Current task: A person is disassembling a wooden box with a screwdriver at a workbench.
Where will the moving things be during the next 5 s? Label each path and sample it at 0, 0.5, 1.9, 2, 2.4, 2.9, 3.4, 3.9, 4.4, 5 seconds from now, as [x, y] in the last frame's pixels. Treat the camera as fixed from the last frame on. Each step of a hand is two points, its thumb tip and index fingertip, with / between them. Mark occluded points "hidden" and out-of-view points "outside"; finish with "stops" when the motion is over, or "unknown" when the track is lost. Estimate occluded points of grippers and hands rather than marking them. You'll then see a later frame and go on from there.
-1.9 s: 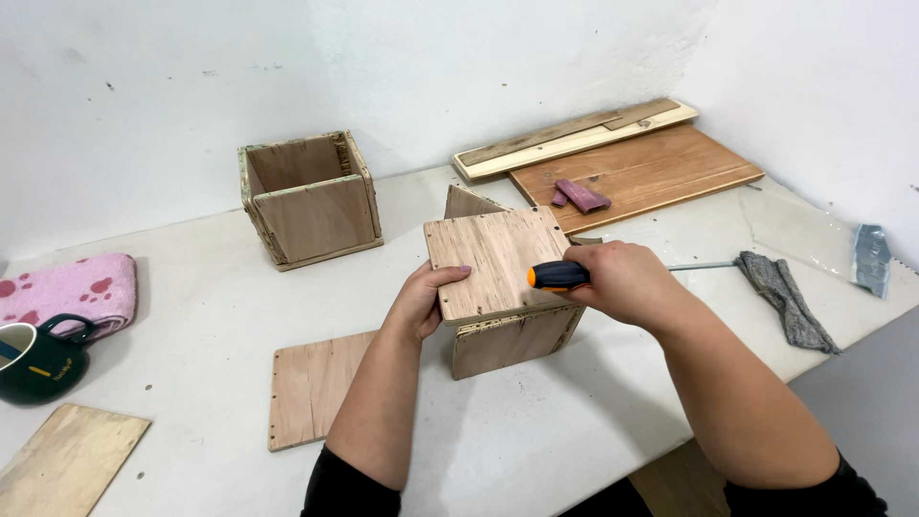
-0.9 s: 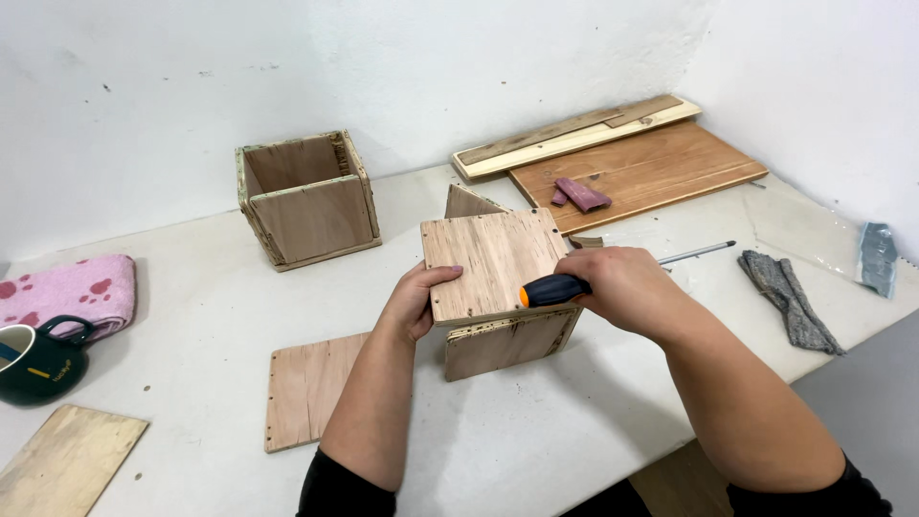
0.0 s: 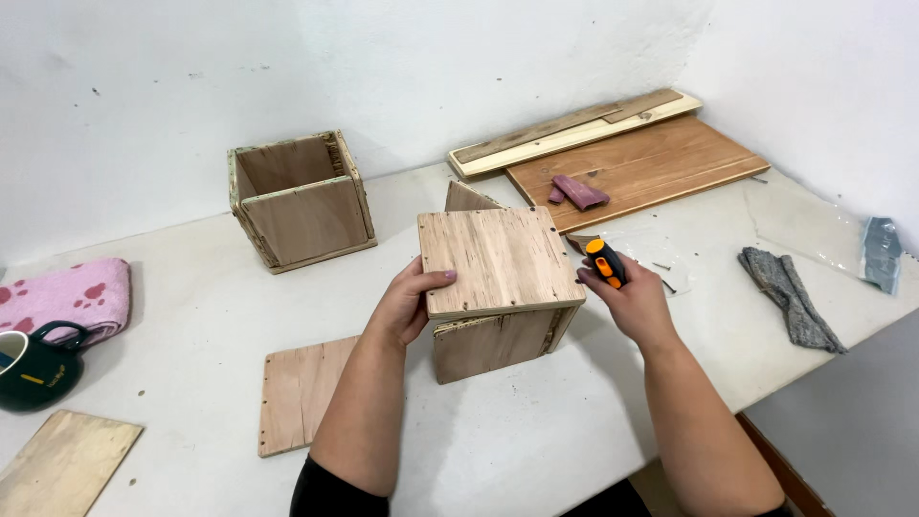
black and orange screwdriver: [612, 273] [603, 327] [721, 274] [741, 258] [686, 236] [671, 220] [676, 214] [678, 211] [674, 207] [677, 197]
joined plywood box panels with screw holes: [498, 260] [495, 261] [460, 287] [457, 287] [441, 284] [444, 288] [447, 290] stops
plywood panel with rough chipped edge: [494, 348] [442, 442] stops
plain plywood side panel: [468, 200] [491, 172] [505, 199] [500, 199] [457, 194] [463, 194] stops
small black screw: hidden hidden [528, 253] [528, 253] [528, 253] [499, 250] [503, 253] [502, 252] [500, 256] [508, 256]
left hand: [458, 271]/[450, 246] [457, 282]/[449, 233] [403, 299]/[391, 261] [412, 318]/[407, 276] [397, 316]/[387, 279] [405, 322]/[392, 281] [406, 325]/[393, 282] [408, 326]/[396, 284] [408, 328]/[397, 284] [413, 331]/[403, 289]
right hand: [580, 279]/[593, 263] [570, 337]/[577, 306] [757, 281]/[782, 235] [793, 265]/[831, 215] [737, 241]/[802, 208] [718, 219]/[774, 190] [721, 204]/[774, 175] [725, 197]/[782, 167] [720, 189]/[771, 164] [725, 202]/[726, 153]

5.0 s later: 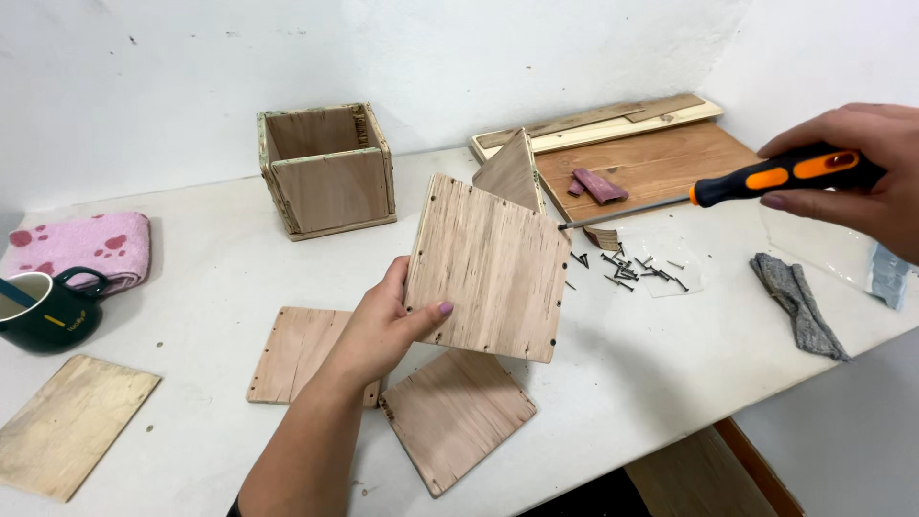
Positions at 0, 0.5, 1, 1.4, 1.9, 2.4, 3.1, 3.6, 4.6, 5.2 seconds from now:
black and orange screwdriver: [719, 190] [714, 196] [721, 193] [750, 167] [587, 235] [569, 240] [548, 242] [610, 206] [625, 330] [609, 266]
joined plywood box panels with screw holes: [487, 267] [488, 268] [490, 270] [489, 271] [486, 269] [485, 268] [485, 270] [470, 258] [532, 276] [534, 340]
plain plywood side panel: [510, 172] [513, 179] hidden hidden hidden hidden hidden hidden hidden [505, 267]
small black screw: [561, 227] [565, 230] [567, 234] [568, 236] [570, 236] [566, 234] [586, 230] [600, 227] hidden hidden
left hand: [448, 301]/[434, 261] [448, 300]/[437, 259] [447, 299]/[438, 266] [444, 296]/[435, 263] [452, 300]/[437, 258] [447, 297]/[433, 258] [441, 299]/[427, 261] [428, 282]/[412, 252] [490, 332]/[475, 302] [497, 378]/[505, 370]
right hand: [769, 196]/[774, 148] [757, 177]/[782, 158] [755, 199]/[776, 159] [817, 128]/[790, 148] [570, 249]/[577, 233] [572, 245]/[573, 231] [564, 256]/[570, 235] [590, 233]/[596, 216] [593, 349]/[597, 353] [581, 283]/[596, 283]

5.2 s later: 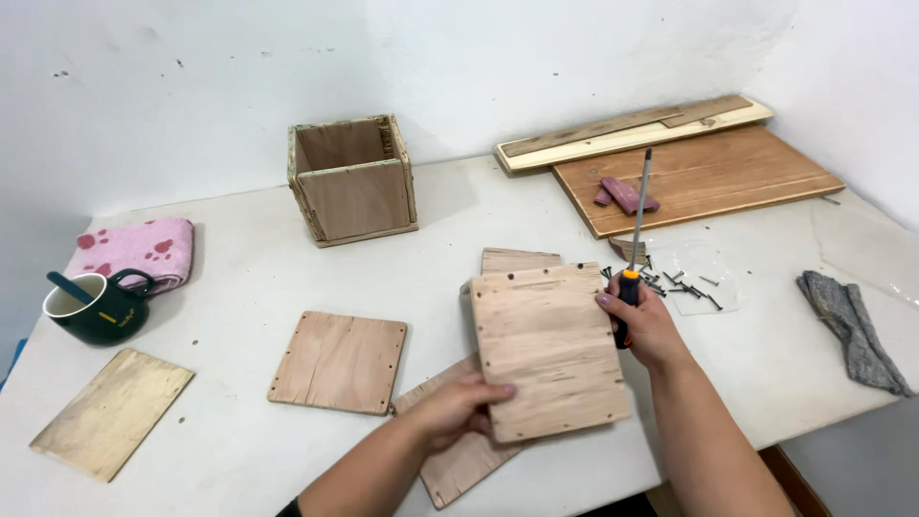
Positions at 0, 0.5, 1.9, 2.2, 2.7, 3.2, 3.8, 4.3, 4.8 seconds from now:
black and orange screwdriver: [630, 277] [678, 307] [782, 396] [770, 369] [700, 371] [706, 398] [700, 400] [709, 386] [699, 360]
joined plywood box panels with screw holes: [549, 350] [583, 359] stops
left hand: [509, 387]/[520, 379] [551, 442]/[536, 406] [491, 341]/[512, 301] stops
right hand: [600, 294]/[616, 294] [655, 328]/[658, 316] [837, 413]/outside [855, 372]/[907, 341] [844, 410]/[802, 373] [855, 471]/[806, 420] [844, 480]/[800, 431] [875, 445]/[885, 425] [847, 398]/[862, 388]

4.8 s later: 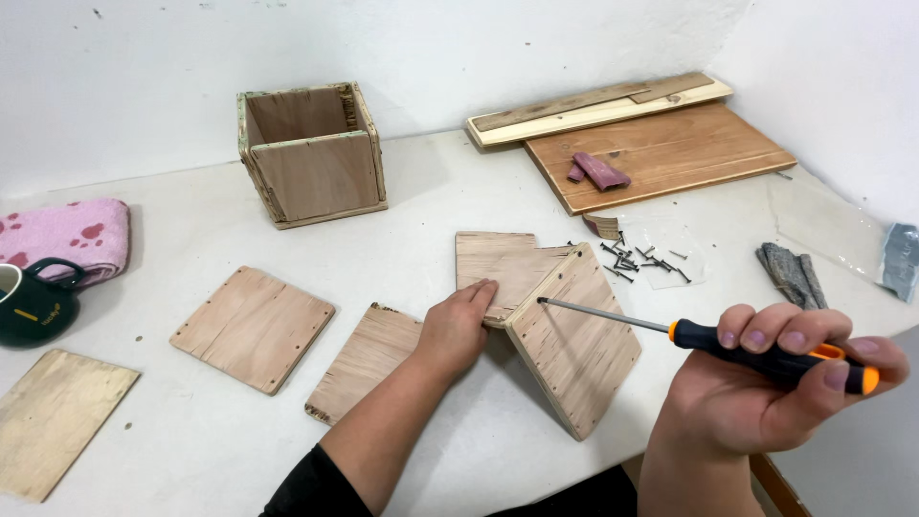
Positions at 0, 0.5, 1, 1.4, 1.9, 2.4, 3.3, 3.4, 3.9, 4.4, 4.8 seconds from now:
black and orange screwdriver: [692, 336] [682, 348] [681, 338] [678, 336] [690, 304] [685, 313] [684, 334] [689, 284] [696, 302] [684, 285] [686, 291]
right hand: [840, 368]/[853, 358] [819, 385]/[826, 384] [822, 358]/[832, 336] [835, 354]/[830, 346] [847, 326]/[837, 284] [883, 295]/[833, 301] outside/[832, 419] [889, 283]/[812, 319] [896, 236]/[865, 265] [913, 288]/[801, 294] [904, 290]/[804, 277]

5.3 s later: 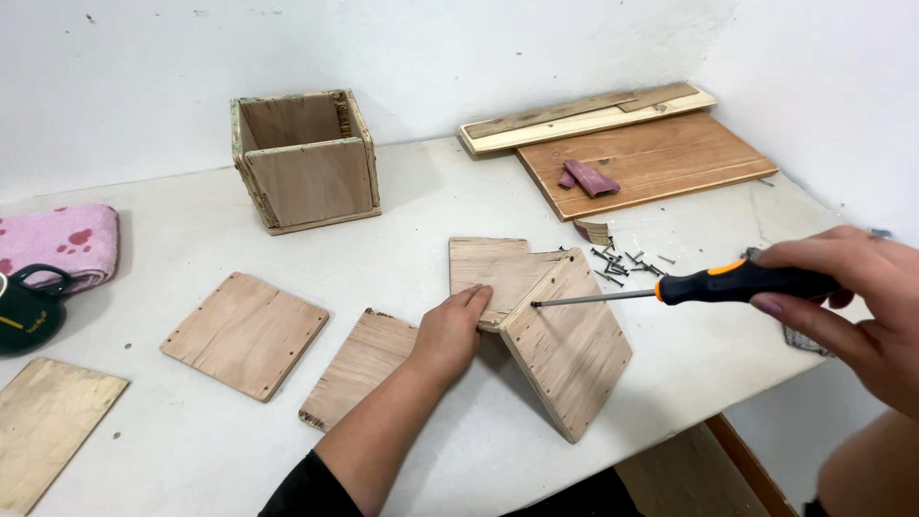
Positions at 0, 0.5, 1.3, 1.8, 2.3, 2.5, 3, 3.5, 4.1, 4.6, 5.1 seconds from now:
black and orange screwdriver: [681, 289] [690, 306] [688, 318] [750, 357] [717, 390] [735, 390] [752, 383] [730, 361] [747, 374] [704, 337] [694, 334]
joined plywood box panels with screw holes: [563, 342] [564, 342] [565, 344] [583, 349] [583, 349] [583, 349] [583, 349] [583, 349] [583, 349] [575, 340] [543, 344]
small black screw: [534, 304] [536, 303] [536, 305] [544, 298] [537, 283] [535, 286] hidden hidden [601, 238] hidden hidden
small black screw: hidden hidden hidden hidden hidden hidden hidden hidden hidden [562, 277] [533, 292]
left hand: [467, 327]/[488, 288] [467, 327]/[488, 286] [531, 336]/[532, 286] [519, 309]/[528, 313] [519, 312]/[507, 322] [517, 324]/[518, 314] [493, 320]/[506, 341] [499, 334]/[503, 355] [581, 232]/[587, 225] [537, 346]/[535, 279] [525, 352]/[524, 285]
right hand: [770, 287]/[769, 246] [743, 307]/[766, 282] [798, 310]/[743, 321] [816, 358]/[785, 345] [763, 408]/[764, 383] [773, 411]/[783, 387] [776, 402]/[796, 383] [748, 375]/[766, 357] [759, 397]/[785, 371] [742, 368]/[741, 346] [737, 351]/[732, 340]

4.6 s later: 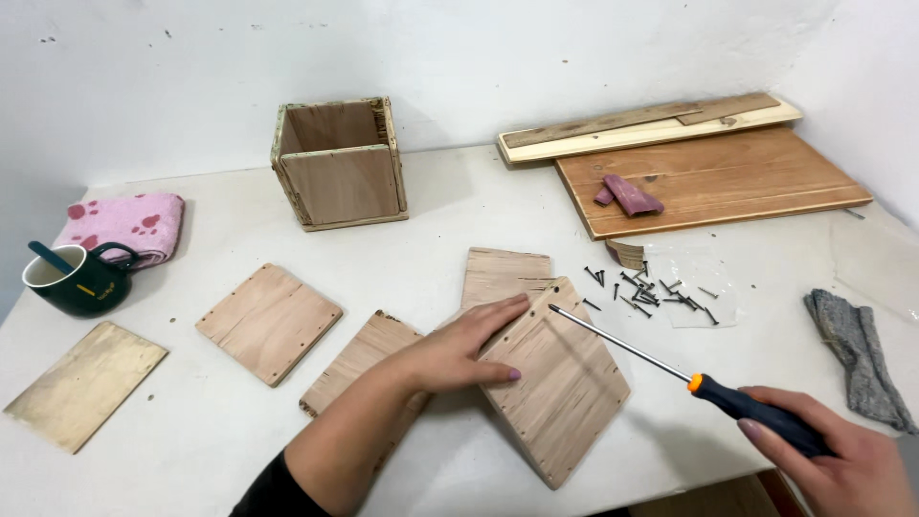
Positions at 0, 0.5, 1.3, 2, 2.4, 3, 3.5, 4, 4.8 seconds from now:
black and orange screwdriver: [709, 391] [696, 388] [701, 388] [704, 346] [676, 331] [681, 330] [676, 316] [604, 306] [629, 327]
joined plywood box panels with screw holes: [550, 381] [518, 379] [508, 374] [511, 374] [515, 374] stops
small black screw: [553, 307] [522, 320] [518, 319] [521, 320] [513, 315] [517, 318] [513, 314] [486, 301] [516, 312]
left hand: [515, 378]/[526, 306] [504, 382]/[515, 310] [498, 382]/[512, 311] stops
right hand: [748, 433]/[751, 407] [742, 415]/[739, 401] [744, 416]/[745, 404] [761, 384]/[762, 334] [745, 368]/[724, 309] [724, 346]/[743, 318] [704, 350]/[712, 291] [810, 216]/[751, 275] [713, 328]/[710, 344]

